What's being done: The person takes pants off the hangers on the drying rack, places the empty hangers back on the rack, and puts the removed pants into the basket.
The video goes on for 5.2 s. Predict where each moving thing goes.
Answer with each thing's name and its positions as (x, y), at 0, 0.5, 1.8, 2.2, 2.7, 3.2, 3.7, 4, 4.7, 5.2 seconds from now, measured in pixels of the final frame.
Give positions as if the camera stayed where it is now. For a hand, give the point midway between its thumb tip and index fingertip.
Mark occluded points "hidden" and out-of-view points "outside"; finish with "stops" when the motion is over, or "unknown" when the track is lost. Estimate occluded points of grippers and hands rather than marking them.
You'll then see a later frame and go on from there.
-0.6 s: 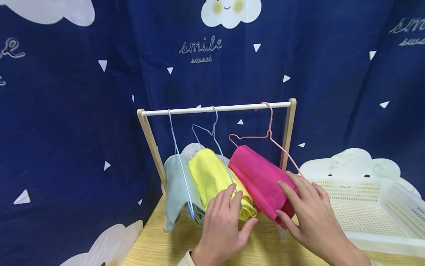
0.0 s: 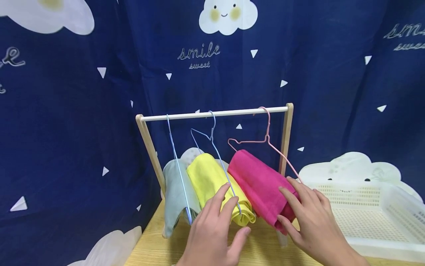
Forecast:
left hand: (245, 213) (221, 199) (176, 177) (165, 173) (160, 170) (156, 164) (152, 151) (153, 148) stops
right hand: (280, 202) (281, 202) (280, 197) (278, 197) (282, 197) (280, 197) (284, 196) (282, 196) (283, 194) (278, 189)

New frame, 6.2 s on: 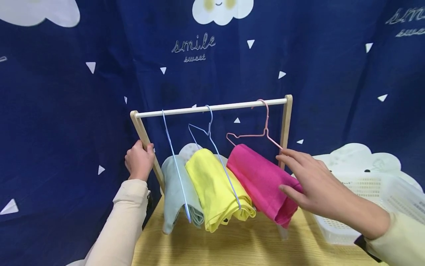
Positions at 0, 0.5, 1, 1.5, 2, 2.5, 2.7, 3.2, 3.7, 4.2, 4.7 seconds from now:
right hand: (278, 173) (277, 160) (269, 146) (268, 137) (266, 137) (263, 137) (263, 136) (264, 137) (265, 138) (265, 136) (268, 132)

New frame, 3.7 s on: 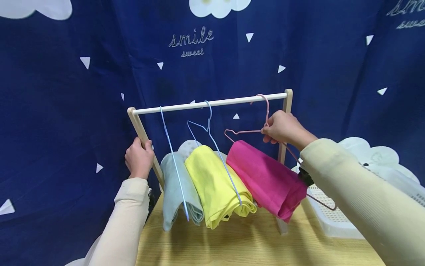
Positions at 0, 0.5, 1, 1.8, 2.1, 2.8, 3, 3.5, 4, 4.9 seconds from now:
pink wire hanger: (264, 129) (265, 129) (268, 127) (279, 121) (281, 120) (297, 121) (301, 124) (310, 143) (314, 156) (331, 162)
folded magenta pants: (267, 178) (267, 178) (272, 178) (284, 177) (288, 176) (312, 181) (320, 185) (348, 204) (335, 216) (329, 220)
right hand: (265, 134) (265, 132) (268, 128) (279, 122) (282, 121) (300, 120) (304, 124) (310, 144) (315, 157) (333, 164)

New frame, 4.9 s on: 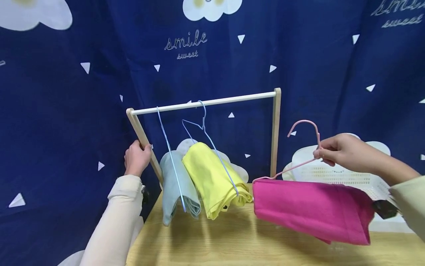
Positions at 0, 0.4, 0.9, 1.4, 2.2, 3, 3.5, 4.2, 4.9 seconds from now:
pink wire hanger: (317, 157) (319, 155) (329, 155) (333, 155) (339, 156) (342, 156) stops
folded magenta pants: (313, 210) (313, 208) (318, 205) (320, 205) stops
left hand: (149, 145) (149, 147) (145, 145) (167, 147) (190, 163) (241, 186) (261, 189) (259, 185) (263, 185)
right hand: (319, 158) (321, 157) (329, 156) (334, 156) (337, 154) (341, 152) (339, 151) (340, 149) (344, 149)

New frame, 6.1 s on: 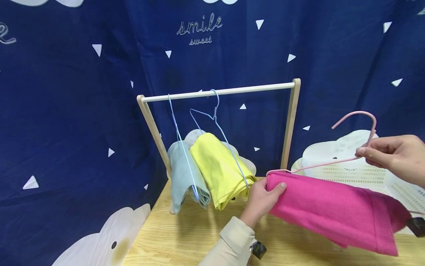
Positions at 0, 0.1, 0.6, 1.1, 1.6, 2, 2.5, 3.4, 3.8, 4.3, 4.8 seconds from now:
pink wire hanger: (359, 157) (358, 158) (357, 159) (354, 163) (353, 166) (356, 166) (354, 166) (353, 166) (352, 167) (350, 167) (347, 168)
folded magenta pants: (337, 210) (336, 210) (337, 214) (337, 215) (336, 217) (335, 215) (333, 215) stops
left hand: (283, 187) (283, 187) (287, 187) (289, 187) (291, 192) (291, 189) (289, 189) stops
right hand: (359, 155) (358, 155) (355, 158) (352, 160) (353, 169) (363, 172) (361, 171) (361, 171) (359, 172) (357, 172) (353, 171)

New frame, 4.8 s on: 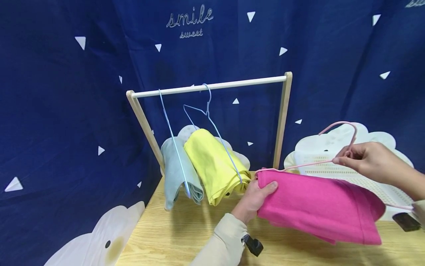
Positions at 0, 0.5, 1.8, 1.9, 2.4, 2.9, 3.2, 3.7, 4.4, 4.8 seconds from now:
pink wire hanger: (337, 160) (334, 160) (334, 159) (334, 159) (333, 158) (331, 158) (331, 156) (333, 154) (331, 153) (327, 153)
folded magenta pants: (321, 206) (321, 207) (323, 207) (323, 207) (323, 207) (320, 205) (317, 203) stops
right hand: (343, 164) (337, 164) (338, 163) (337, 162) (336, 161) (335, 162) (332, 159) (336, 157) (332, 156) (328, 157)

